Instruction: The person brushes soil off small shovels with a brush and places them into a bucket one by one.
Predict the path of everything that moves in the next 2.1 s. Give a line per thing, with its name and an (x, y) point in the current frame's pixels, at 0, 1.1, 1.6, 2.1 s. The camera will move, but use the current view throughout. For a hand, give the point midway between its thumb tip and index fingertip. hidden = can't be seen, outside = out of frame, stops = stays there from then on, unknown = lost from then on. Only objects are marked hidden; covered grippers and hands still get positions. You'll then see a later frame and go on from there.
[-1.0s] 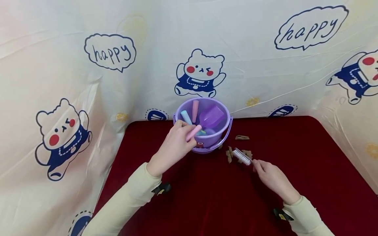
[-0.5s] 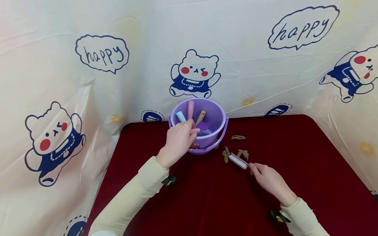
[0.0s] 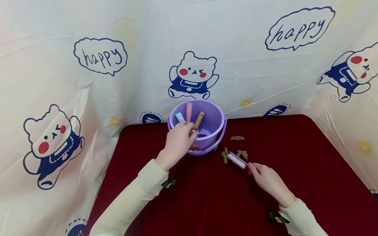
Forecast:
small brush with white bristles: (239, 162) (259, 157) (268, 163) (266, 166)
left hand: (191, 131) (163, 157) (163, 161) (164, 163)
right hand: (243, 171) (262, 167) (270, 169) (265, 179)

